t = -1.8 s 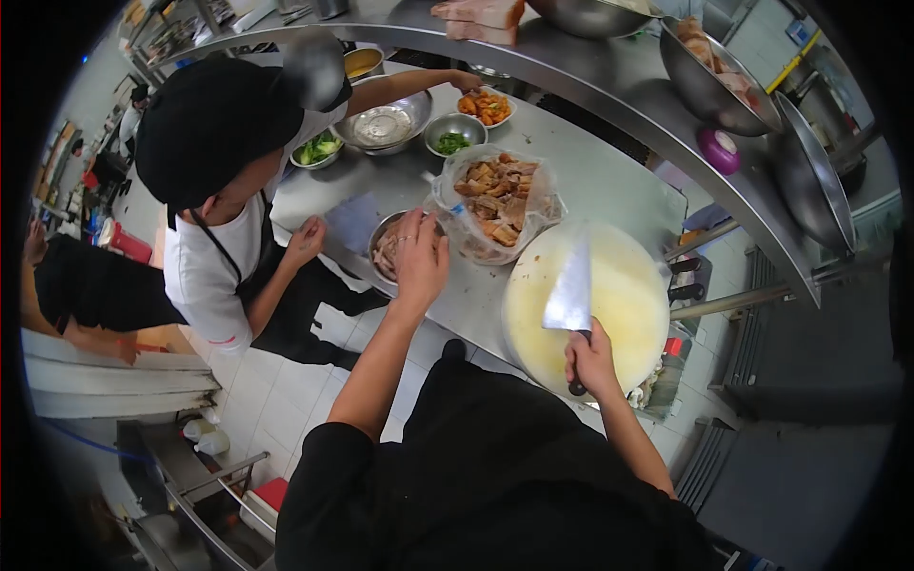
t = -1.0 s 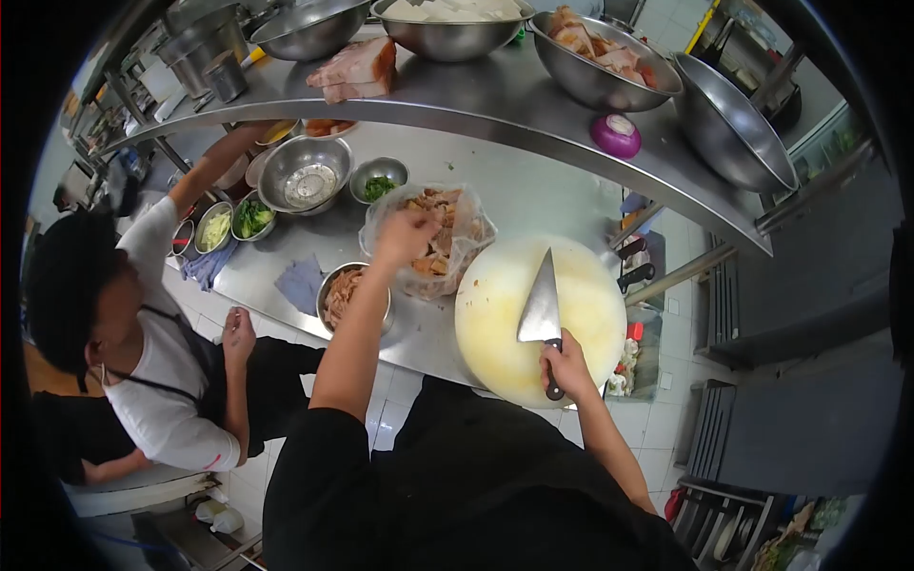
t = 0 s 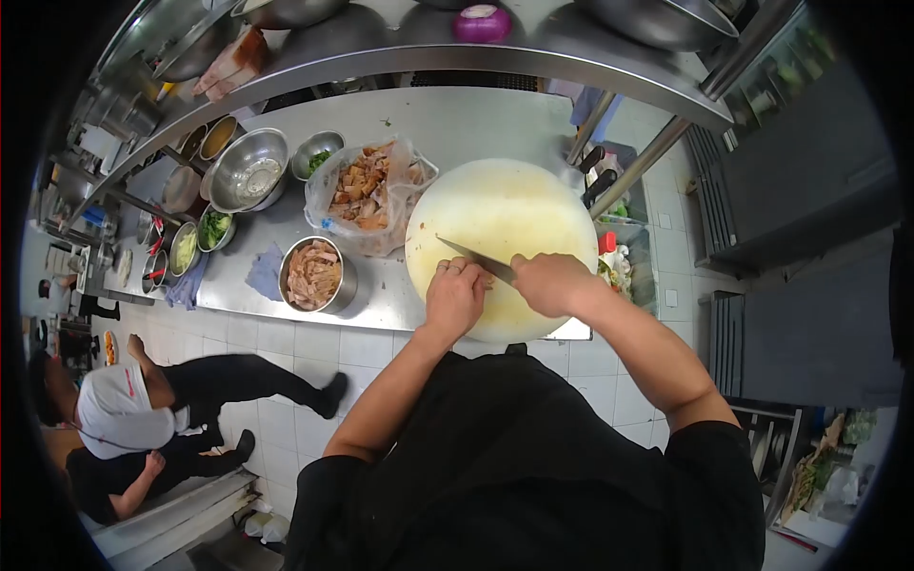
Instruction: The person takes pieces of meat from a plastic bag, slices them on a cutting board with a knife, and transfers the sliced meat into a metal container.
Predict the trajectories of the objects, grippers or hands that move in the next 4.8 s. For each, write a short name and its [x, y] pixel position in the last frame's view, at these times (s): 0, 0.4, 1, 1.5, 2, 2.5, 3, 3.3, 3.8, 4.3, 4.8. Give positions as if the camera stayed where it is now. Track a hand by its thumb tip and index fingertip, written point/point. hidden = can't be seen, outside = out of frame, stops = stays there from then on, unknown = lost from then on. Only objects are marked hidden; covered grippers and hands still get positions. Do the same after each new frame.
large kitchen knife with black handle: [493, 266] [481, 251] [477, 275] [467, 264] [550, 254] [438, 274] [349, 266] [454, 243] [492, 237] [489, 238] [502, 247]
small browned piece of meat: [486, 280] [478, 279] [477, 279] [469, 271] [474, 268] [428, 271] [298, 272] hidden hidden hidden hidden
left hand: [477, 281]/[480, 275] [470, 285]/[471, 277] [464, 285]/[467, 282] [458, 286]/[457, 278] [459, 283]/[458, 241] [421, 288]/[425, 256] [301, 282]/[287, 259] [323, 231]/[312, 213] [367, 197]/[359, 179] [378, 206]/[373, 194] [450, 269]/[452, 249]
right hand: [523, 284]/[530, 277] [513, 277]/[521, 265] [515, 290]/[519, 281] [497, 279]/[505, 269] [564, 268]/[565, 275] [445, 295]/[448, 298] [365, 285]/[372, 288] [461, 270]/[464, 273] [492, 264]/[494, 266] [490, 267]/[494, 268] [520, 281]/[521, 264]

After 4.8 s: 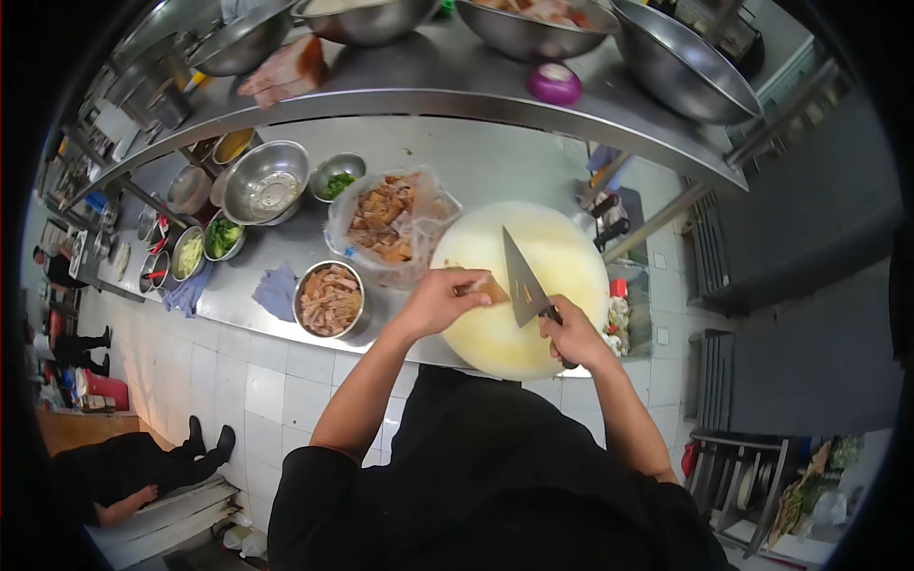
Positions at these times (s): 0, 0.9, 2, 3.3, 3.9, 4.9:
large kitchen knife with black handle: [526, 290] [523, 303] [515, 298] [498, 303] [488, 307] [589, 316]
brown-skinned chunk of meat: [488, 290] [510, 318] [504, 312] [504, 299] [504, 299] [513, 298]
left hand: [480, 309]/[481, 289] [498, 316]/[499, 302] [492, 315]/[495, 308] [484, 315]/[486, 310] [476, 319]/[479, 317] [514, 319]/[506, 279]
right hand: [542, 323]/[542, 306] [558, 331]/[558, 323] [550, 314]/[550, 311] [539, 316]/[535, 304] [533, 322]/[531, 318] [592, 333]/[591, 342]

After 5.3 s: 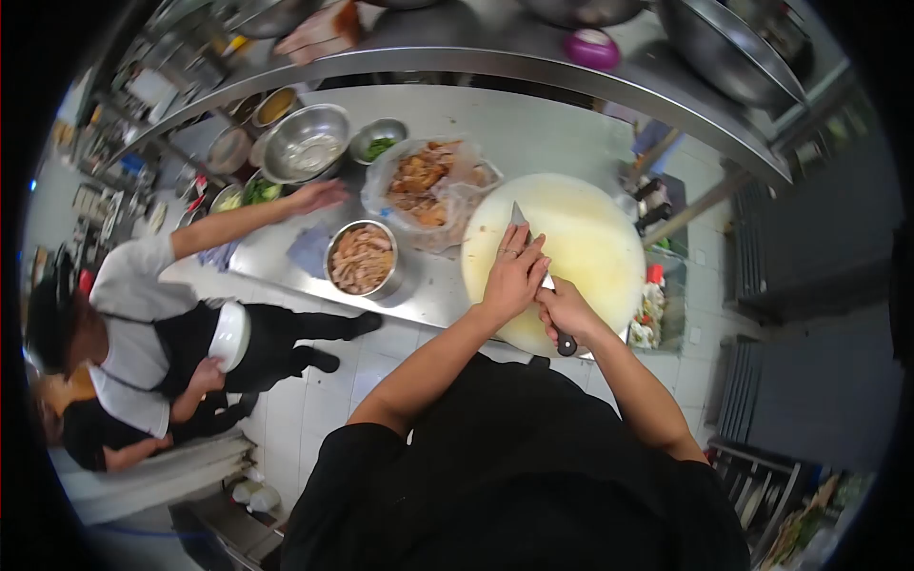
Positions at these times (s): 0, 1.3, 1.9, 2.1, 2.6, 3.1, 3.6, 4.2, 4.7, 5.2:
large kitchen knife with black handle: [540, 271] [574, 287] [583, 279] [582, 277] [582, 277] [582, 277] [580, 277] [580, 278] [577, 280] [557, 292]
clear plastic bag of meat: [428, 190] [428, 190] [423, 163] [431, 177] [429, 176] [431, 185] stops
left hand: [544, 264]/[541, 238] [454, 222]/[435, 190] [434, 143]/[435, 145] [487, 216]/[479, 216] [439, 207]/[436, 188] [413, 194]/[406, 188] [411, 187]/[405, 174] [407, 203]/[399, 179] [405, 196]/[395, 185] [406, 189]/[389, 185]
right hand: [536, 289]/[532, 293] [579, 316]/[579, 319] [585, 308]/[584, 309] [585, 307]/[583, 308] [585, 307]/[582, 306] [586, 308]/[582, 306] [584, 309]/[582, 308] [585, 309]/[582, 308] [584, 309]/[581, 308] [572, 324]/[574, 321]

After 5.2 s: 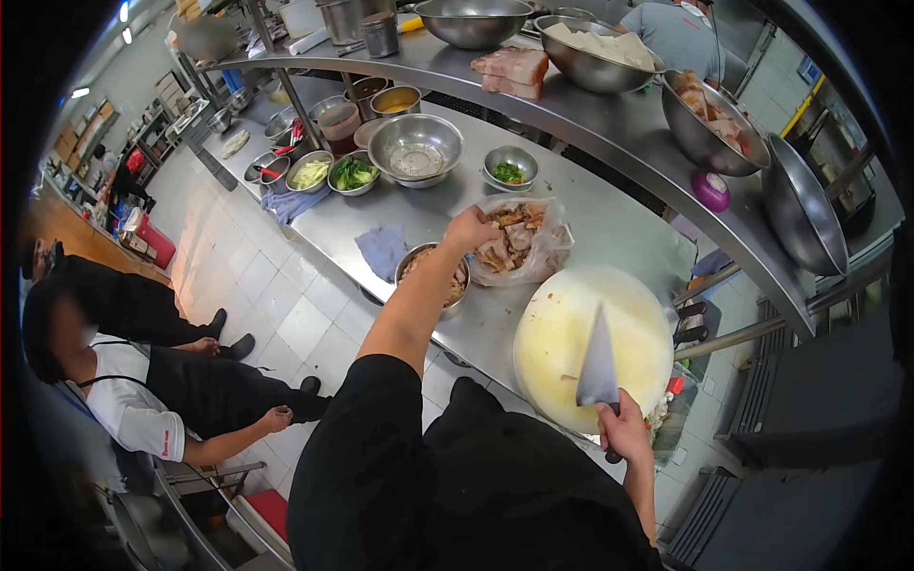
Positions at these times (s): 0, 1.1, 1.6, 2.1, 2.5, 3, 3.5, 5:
large kitchen knife with black handle: [598, 373] [622, 379] [603, 369] [607, 367] [606, 371] [590, 367] [598, 363] [637, 364]
pale pink piece of meat: hidden [580, 359] [586, 364] [585, 362] [584, 361] [584, 358] [579, 371] [610, 362]
left hand: [498, 234]/[481, 223] [580, 347]/[584, 332] [575, 359]/[584, 352] [575, 360]/[582, 351] [573, 360]/[579, 353] [571, 358]/[575, 353] [569, 363]/[573, 358] [596, 363]/[602, 344]
right hand: [602, 403]/[603, 402] [631, 410]/[635, 402] [620, 405]/[620, 395] [626, 401]/[625, 391] [623, 404]/[622, 395] [615, 398]/[615, 389] [616, 392]/[616, 386] [650, 398]/[653, 390]

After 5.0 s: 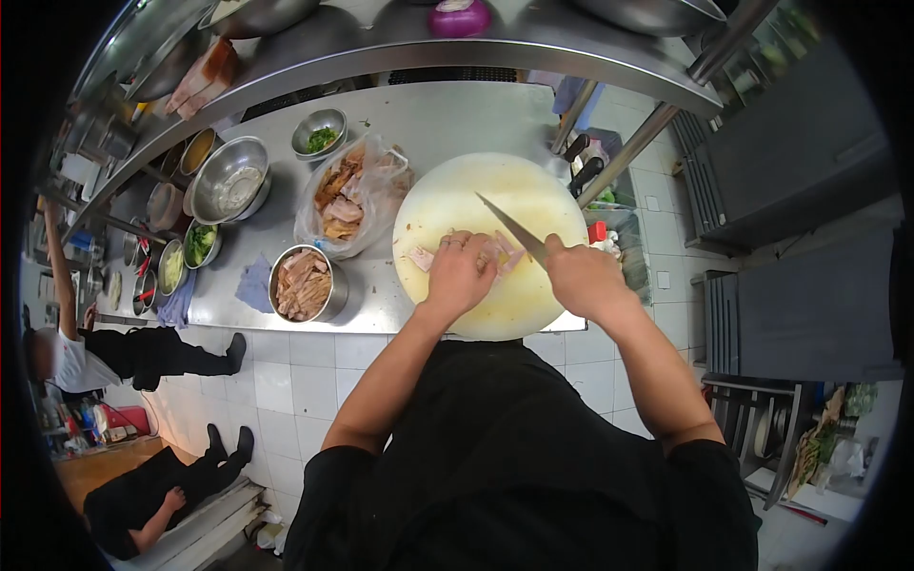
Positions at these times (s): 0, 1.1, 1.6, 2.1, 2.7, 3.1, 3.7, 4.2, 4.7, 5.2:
large kitchen knife with black handle: [527, 241] [525, 264] [526, 263] [514, 260] [505, 250] [509, 261] [505, 268] [487, 283] [545, 236] [574, 280]
pale pink piece of meat: [503, 254] [500, 260] [494, 255] [490, 260] [489, 263] [487, 267] [512, 250] [509, 253] [512, 249] [511, 275]
left hand: [488, 264]/[482, 241] [504, 268]/[498, 248] [494, 264]/[489, 264] [486, 252]/[485, 247] [480, 263]/[479, 253] [482, 271]/[480, 259] [484, 266]/[485, 262] [467, 287]/[469, 276] [503, 306]/[466, 228] [538, 299]/[501, 235]
right hand: [563, 268]/[563, 257] [550, 283]/[559, 280] [548, 284]/[557, 283] [544, 289]/[546, 282] [537, 272]/[537, 268] [542, 279]/[543, 274] [539, 301]/[540, 288] [526, 305]/[528, 297] [563, 275]/[569, 268] [584, 298]/[580, 302]

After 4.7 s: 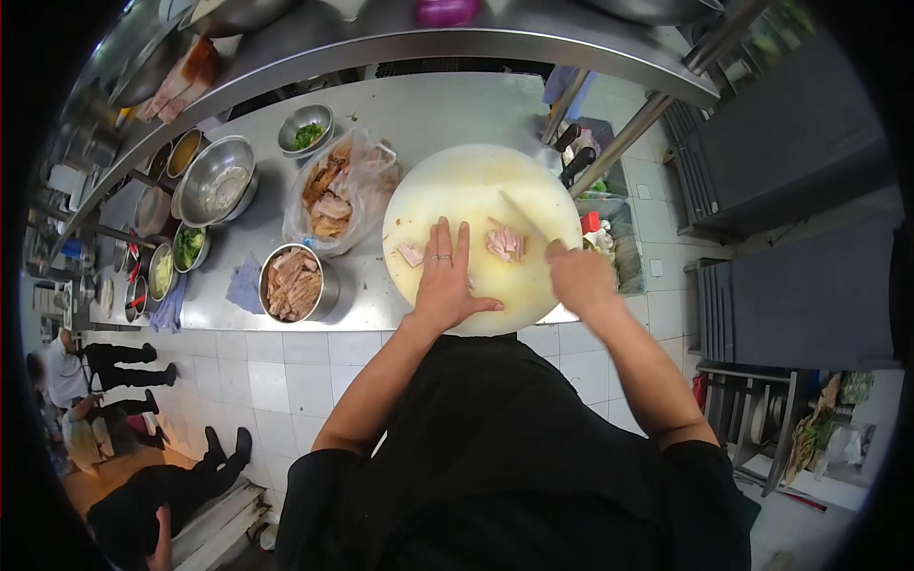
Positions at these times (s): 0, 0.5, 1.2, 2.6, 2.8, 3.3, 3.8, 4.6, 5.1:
large kitchen knife with black handle: [537, 228] [567, 272] [323, 294] [500, 229] [500, 230] [490, 237] [486, 251] [460, 254] [447, 251]
pale pink piece of meat: [504, 243] [504, 269] [286, 274] hidden hidden hidden hidden hidden hidden
left hand: [497, 300]/[457, 222] [532, 293]/[492, 228] [293, 263]/[271, 251] [325, 194]/[313, 184] [332, 206]/[323, 193] [448, 245]/[431, 239] [450, 267]/[451, 258] [447, 269]/[446, 264] [445, 277]/[447, 268]
right hand: [557, 268]/[563, 260] [579, 290]/[574, 294] [347, 312]/[349, 313] [511, 259]/[508, 260] [509, 259]/[508, 260] [510, 269]/[508, 256] [521, 279]/[528, 268] [499, 269]/[497, 261] [489, 265]/[486, 256]

